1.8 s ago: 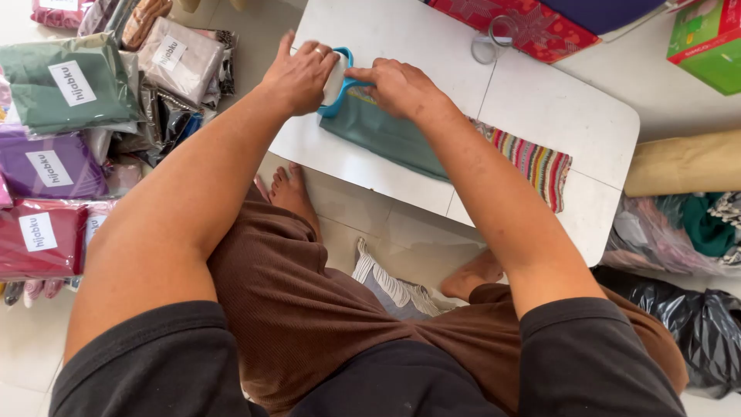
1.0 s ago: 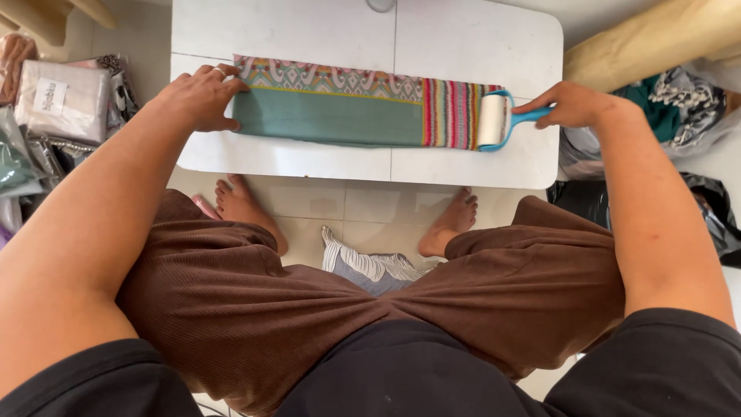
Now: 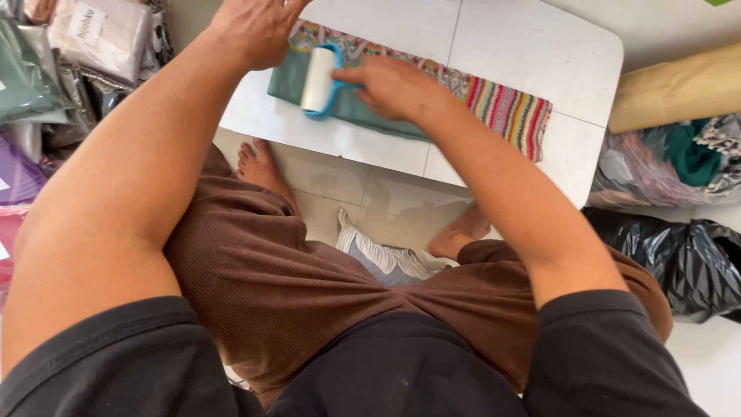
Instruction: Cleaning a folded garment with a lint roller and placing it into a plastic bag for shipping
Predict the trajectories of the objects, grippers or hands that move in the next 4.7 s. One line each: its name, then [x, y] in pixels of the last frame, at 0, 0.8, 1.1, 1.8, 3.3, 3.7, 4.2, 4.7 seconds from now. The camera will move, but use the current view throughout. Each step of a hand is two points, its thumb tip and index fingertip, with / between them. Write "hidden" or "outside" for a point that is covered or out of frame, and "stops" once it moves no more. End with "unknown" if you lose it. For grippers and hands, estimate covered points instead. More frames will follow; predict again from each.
blue-handled lint roller: [325, 81] [519, 130] [581, 140] outside hidden hidden hidden hidden
green patterned and striped scarf: [409, 94] [409, 93] [411, 93] [406, 97] [417, 98] [454, 99] [453, 105] [425, 100]
right hand: [358, 91]/[334, 74] [553, 135]/[521, 124] [615, 147]/[590, 131] outside [518, 98]/[527, 102] [575, 97]/[578, 92] [499, 81]/[491, 65] [518, 79]/[515, 77]

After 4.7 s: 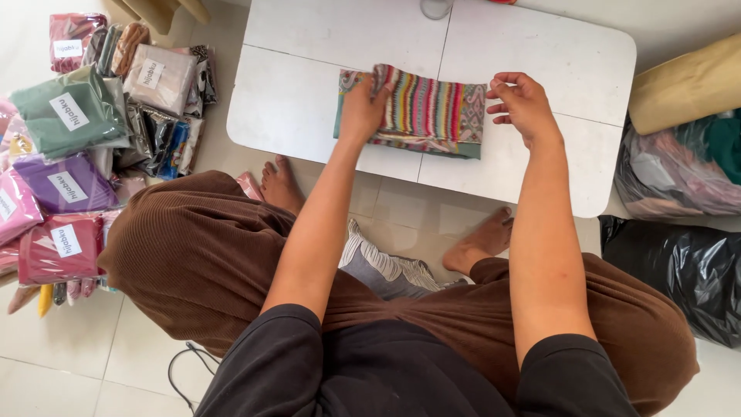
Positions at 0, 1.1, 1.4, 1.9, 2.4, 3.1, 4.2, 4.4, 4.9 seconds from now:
blue-handled lint roller: hidden hidden hidden outside outside [500, 128] [353, 89] [378, 102] [370, 120]
green patterned and striped scarf: [412, 112] [398, 111] [406, 113] [406, 113] [406, 113] [402, 114] [394, 116] stops
left hand: [388, 85]/[375, 83] [371, 134]/[368, 79] [341, 110]/[344, 80] [351, 121]/[360, 104] [351, 127]/[362, 108] [338, 120]/[344, 108] [327, 86]/[340, 68] [324, 85]/[335, 65] [323, 86]/[331, 68]
right hand: [492, 84]/[493, 83] [420, 132]/[433, 90] [516, 37]/[546, 1] outside [519, 16]/outside [512, 130]/[508, 119] [375, 97]/[364, 84] [393, 105]/[384, 93] [380, 120]/[371, 114]

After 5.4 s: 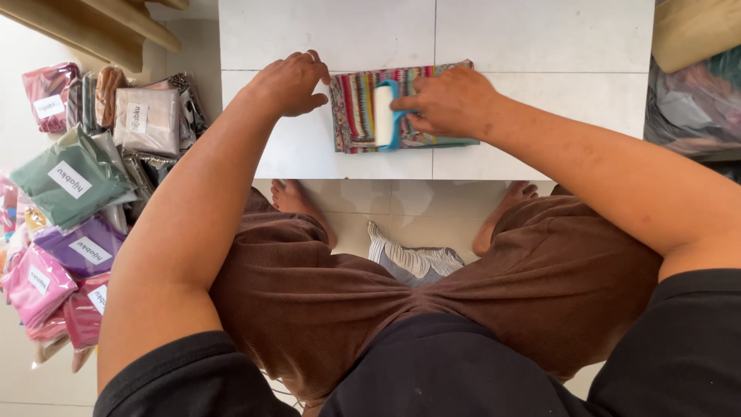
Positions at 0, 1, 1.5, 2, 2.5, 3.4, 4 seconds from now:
blue-handled lint roller: [389, 114] [492, 86] [457, 98] [462, 97] [459, 106] [414, 62] [397, 68]
green patterned and striped scarf: [401, 109] [403, 107] [406, 109] [402, 109] [393, 112] [383, 110] [378, 114]
left hand: [324, 100]/[329, 83] [344, 136]/[338, 90] [348, 133]/[340, 102] [346, 131]/[341, 99] [346, 113]/[352, 74] [350, 133]/[346, 111] [341, 125]/[339, 105]
right hand: [406, 119]/[391, 107] [525, 85]/[509, 70] [477, 101]/[481, 89] [478, 95]/[485, 86] [488, 100]/[494, 90] [425, 78]/[434, 59] [400, 85]/[413, 64]

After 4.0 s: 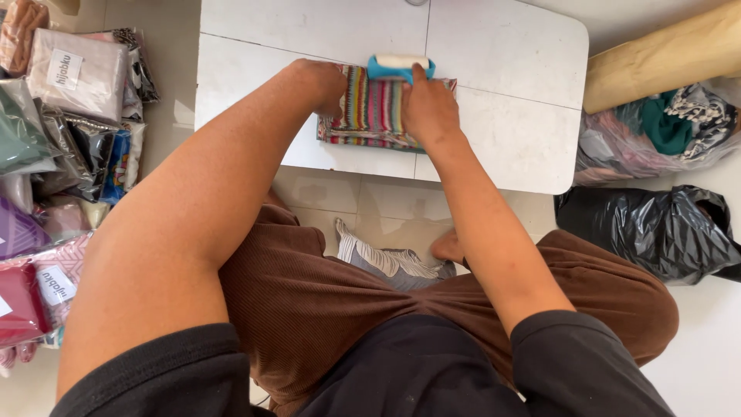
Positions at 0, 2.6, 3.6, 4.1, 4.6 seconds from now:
green patterned and striped scarf: [382, 110] [393, 112] [410, 98] [406, 108] [400, 105]
left hand: [336, 117]/[333, 96] [350, 91]/[356, 81] [327, 132]/[337, 116] [338, 115]/[359, 86] [334, 109]/[347, 71]
right hand: [407, 85]/[417, 68] outside [473, 150]/[465, 131] unknown

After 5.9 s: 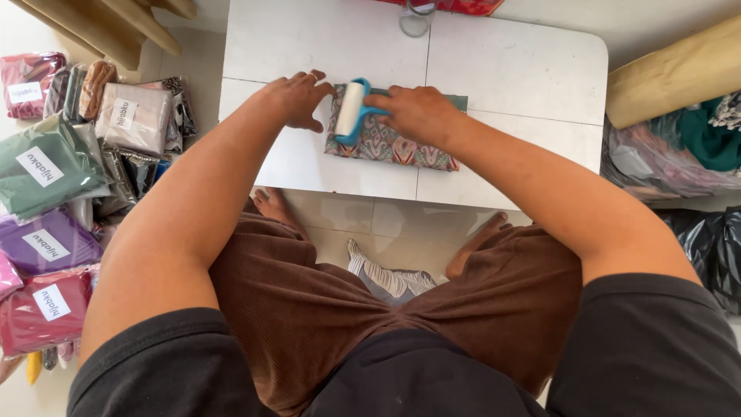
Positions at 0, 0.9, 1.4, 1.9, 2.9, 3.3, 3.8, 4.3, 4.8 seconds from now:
blue-handled lint roller: [355, 111] [375, 107] [447, 132] [444, 138] [464, 136] [413, 138] [397, 113] [365, 92] [491, 154]
left hand: [319, 132]/[335, 89] [322, 122]/[329, 79] [345, 138]/[351, 111] [354, 144]/[364, 125] [334, 135]/[343, 118] [330, 121]/[334, 106] [319, 116]/[330, 83] [335, 97]/[331, 33] [371, 137]/[370, 99]
right hand: [378, 119]/[366, 102] [397, 118]/[381, 99] [474, 133]/[477, 121] [472, 137]/[472, 134] [489, 149]/[474, 131] [437, 146]/[420, 131] [419, 127]/[404, 106] [377, 104]/[360, 87] [514, 162]/[498, 147]

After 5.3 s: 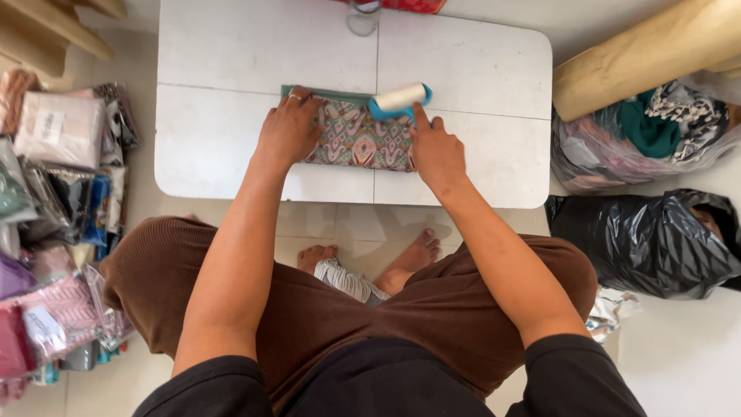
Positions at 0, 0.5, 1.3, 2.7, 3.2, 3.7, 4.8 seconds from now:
blue-handled lint roller: [402, 102] outside hidden hidden outside stops
green patterned and striped scarf: [352, 131] [355, 131] [359, 131] [371, 137] [371, 135] [382, 146] [382, 146]
left hand: [320, 130]/[320, 105] [316, 113]/[321, 87] [346, 115]/[343, 90] [364, 153]/[356, 119] [355, 146]/[334, 108] outside outside
right hand: [414, 133]/[414, 108] [592, 27]/outside [408, 130]/[427, 131] [359, 138]/[363, 106] [396, 119]/[442, 91] [428, 163]/[426, 126] [375, 137]/[376, 97]

